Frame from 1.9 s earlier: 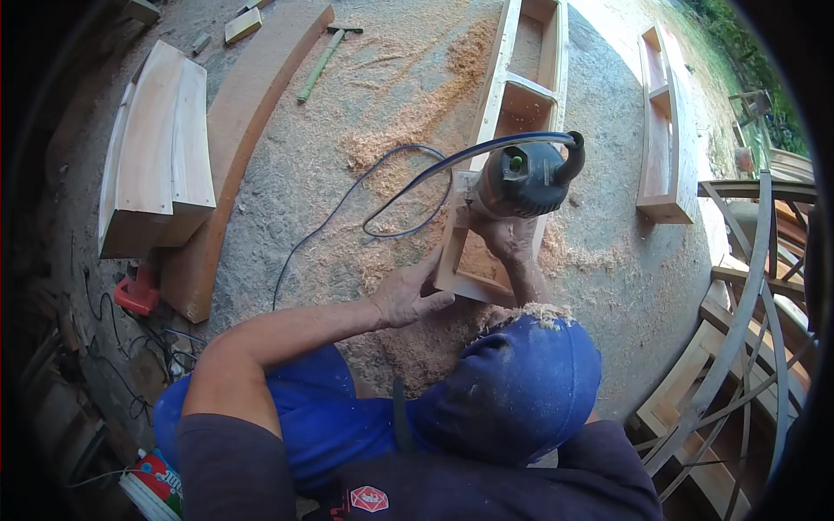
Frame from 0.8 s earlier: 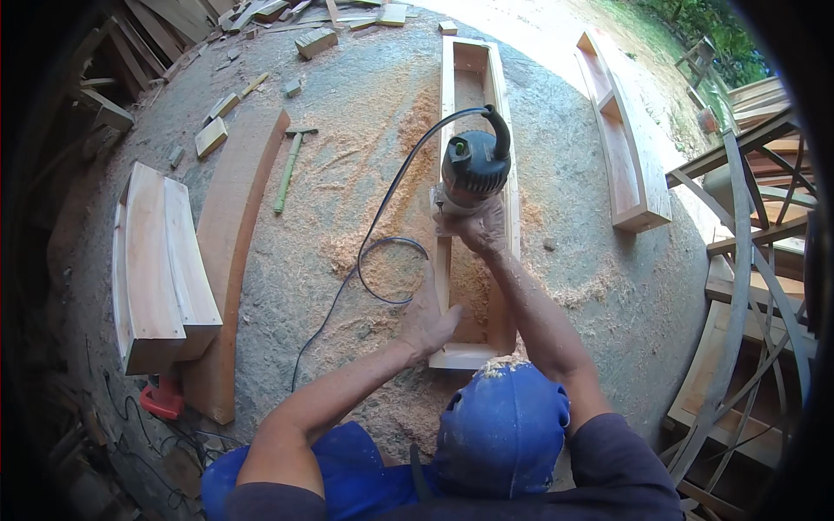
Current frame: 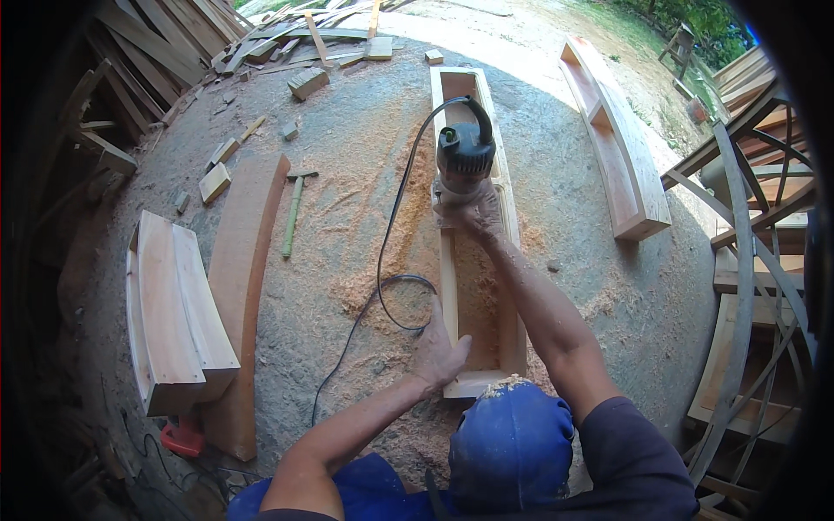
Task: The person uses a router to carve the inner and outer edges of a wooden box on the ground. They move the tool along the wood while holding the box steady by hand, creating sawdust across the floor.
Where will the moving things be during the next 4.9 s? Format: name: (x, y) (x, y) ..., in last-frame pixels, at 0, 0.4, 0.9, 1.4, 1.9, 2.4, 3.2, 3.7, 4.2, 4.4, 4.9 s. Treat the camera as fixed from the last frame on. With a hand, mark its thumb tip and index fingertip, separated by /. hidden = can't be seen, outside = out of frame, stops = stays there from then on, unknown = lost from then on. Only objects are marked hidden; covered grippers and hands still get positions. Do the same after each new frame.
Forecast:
black corded trim router: (464, 160) (463, 146) (462, 140) (463, 142) (484, 141) (511, 146) (521, 149) (539, 204) (597, 121) (573, 110) (531, 116)
long open wooden box with divider: (477, 228) (477, 221) (480, 219) (479, 220) (479, 209) (481, 202) (482, 204) (480, 204) (469, 255) (465, 273) (465, 273)
left hand: (468, 339)/(431, 296) (469, 340)/(432, 297) (468, 333)/(431, 291) (461, 284)/(434, 246) (461, 283)/(433, 246) (462, 285)/(434, 248) (462, 284)/(434, 248) (464, 269)/(432, 234) (447, 327)/(414, 293) (329, 302)/(288, 297) (340, 130)/(302, 110)
right hand: (433, 205)/(449, 174) (434, 190)/(455, 162) (432, 185)/(460, 158) (437, 183)/(466, 159) (450, 182)/(478, 161) (473, 181)/(503, 162) (482, 180)/(513, 161) (492, 229)/(518, 206) (543, 162)/(557, 131) (525, 154)/(535, 119) (498, 153)/(506, 125)

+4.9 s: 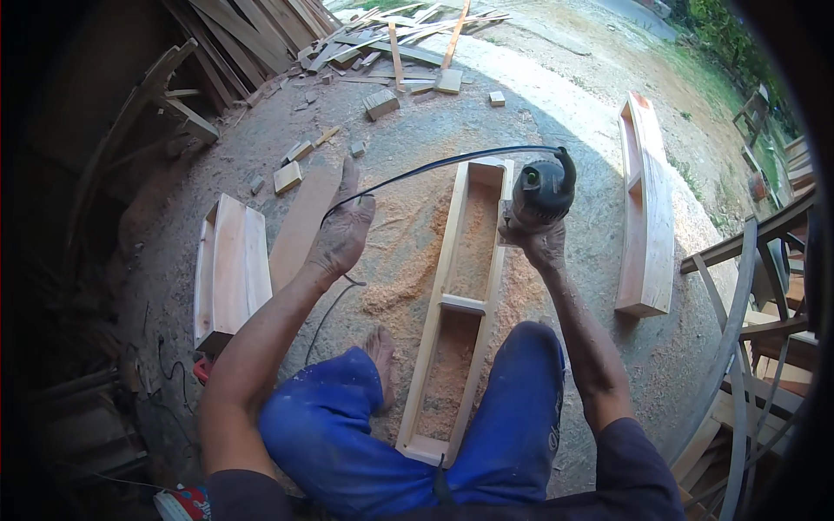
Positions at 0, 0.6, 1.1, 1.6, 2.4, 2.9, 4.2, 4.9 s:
black corded trim router: (541, 195) (529, 159) (513, 155) (516, 151) (488, 142) (476, 144) (456, 233) (442, 294)
left hand: (373, 200)/(351, 169) (481, 199)/(478, 151) (489, 196)/(492, 164) (493, 186)/(496, 169) (472, 179)/(475, 166) (465, 183)/(468, 158) (449, 263)/(457, 237) (439, 302)/(441, 277)
right hand: (503, 225)/(518, 200) (494, 188)/(513, 164) (484, 179)/(507, 153) (483, 179)/(503, 152) (463, 168)/(481, 145) (453, 169)/(472, 144) (438, 250)/(453, 214) (435, 302)/(442, 272)

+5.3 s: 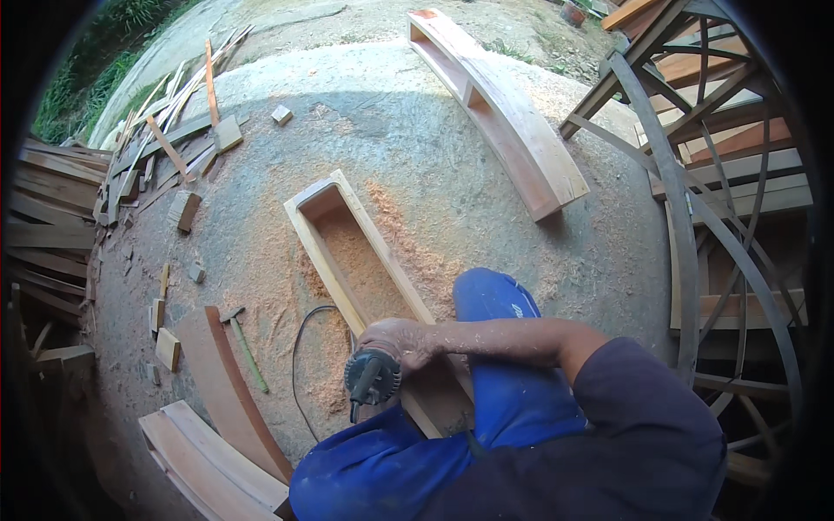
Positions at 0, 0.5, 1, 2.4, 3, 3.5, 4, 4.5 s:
black corded trim router: (373, 375) (362, 374) (346, 349) (300, 263) (299, 223) (294, 197) (286, 180) (283, 184)
left hand: (387, 361)/(373, 338) (381, 359)/(369, 337) (373, 357)/(363, 336) (335, 297)/(324, 274) (323, 269)/(311, 237) (316, 251)/(304, 221) (308, 237)/(293, 212) (318, 245)/(277, 232)
right hand: (383, 380)/(360, 357) (374, 384)/(353, 352) (358, 364)/(342, 338) (319, 293)/(304, 253) (306, 255)/(291, 218) (299, 235)/(286, 200) (288, 219)/(281, 187) (285, 223)/(288, 184)

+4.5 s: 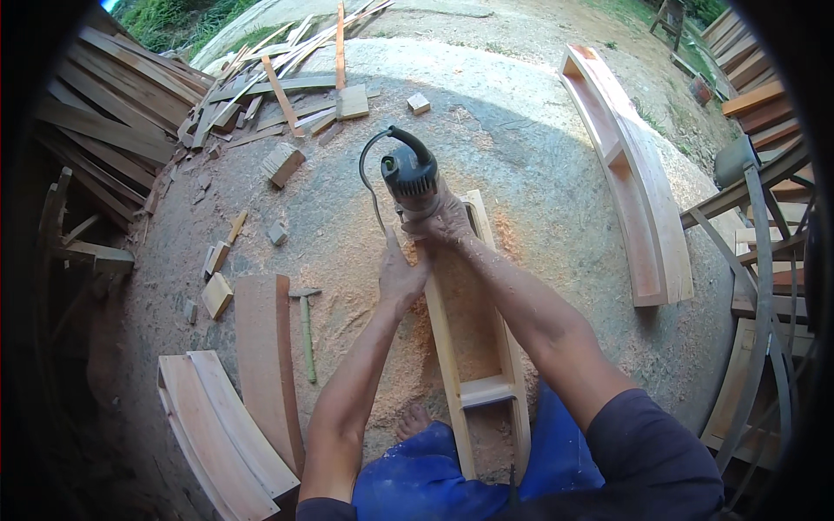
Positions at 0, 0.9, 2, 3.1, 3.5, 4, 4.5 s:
black corded trim router: (412, 180) (448, 171) (482, 165) (492, 178) (499, 187) (523, 237) (569, 278)
left hand: (429, 257)/(387, 227) (447, 293)/(413, 259) (446, 294)/(414, 259) (448, 292)/(416, 257) (446, 272)/(422, 260) (433, 272)/(426, 264) (459, 362)/(453, 337)
right hand: (401, 222)/(416, 182) (429, 210)/(444, 182) (455, 208)/(474, 173) (462, 219)/(475, 193) (466, 230)/(475, 209) (480, 280)/(490, 262) (503, 316)/(528, 270)

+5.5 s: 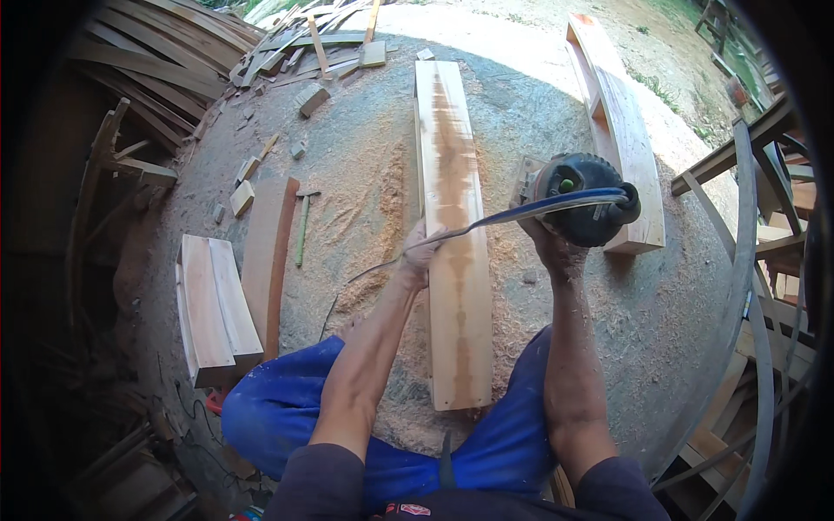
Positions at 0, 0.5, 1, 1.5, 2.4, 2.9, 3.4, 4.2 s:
black corded trim router: (576, 199) (563, 204) (526, 187) (477, 186) (451, 92) (432, 93) (434, 87) (396, 90)
long open wooden box with divider: (452, 228) (432, 217) (415, 222) (422, 263) stops
left hand: (447, 233)/(451, 220) (397, 220)/(413, 224) (407, 254)/(403, 240) (394, 235)/(366, 237) (412, 151)/(403, 106) (416, 137)/(413, 118) (424, 131)/(419, 115) (395, 137)/(392, 118)
right hand: (506, 210)/(542, 171) (508, 214)/(536, 180) (476, 205)/(502, 165) (448, 208)/(467, 167) (419, 129)/(427, 113) (402, 129)/(420, 104) (408, 124)/(419, 102) (379, 126)/(391, 95)

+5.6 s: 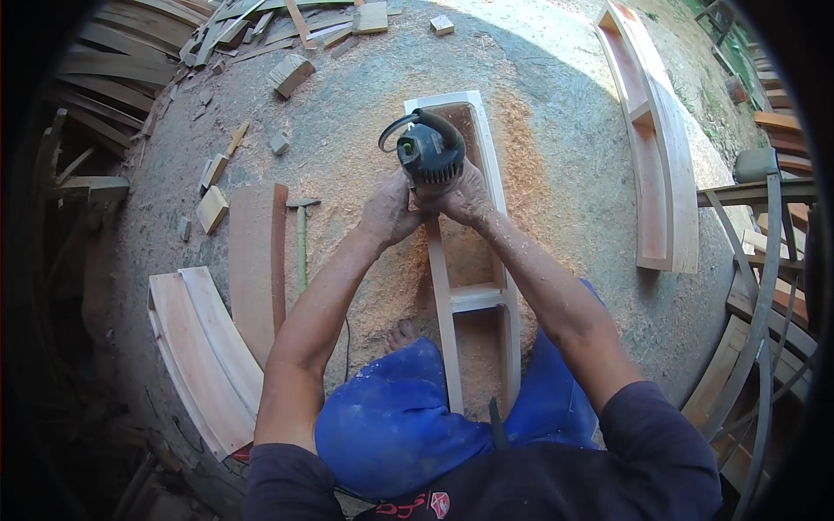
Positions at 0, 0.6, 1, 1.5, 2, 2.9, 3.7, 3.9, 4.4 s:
black corded trim router: (431, 156) (446, 255) (449, 289) (462, 305) (447, 304) (444, 262) (434, 178) (430, 160) (422, 125)
left hand: (434, 211)/(431, 171) (440, 282)/(443, 251) (442, 304)/(443, 277) (450, 314)/(446, 285) (447, 311)/(438, 280) (435, 289)/(438, 254) (431, 229)/(434, 191) (428, 214)/(431, 177) (420, 184)/(419, 149)
right hand: (415, 202)/(422, 150) (429, 282)/(430, 237) (440, 306)/(438, 269) (464, 323)/(442, 289) (446, 316)/(436, 277) (433, 284)/(433, 240) (415, 224)/(420, 174) (413, 208)/(418, 160) (407, 174)/(416, 123)

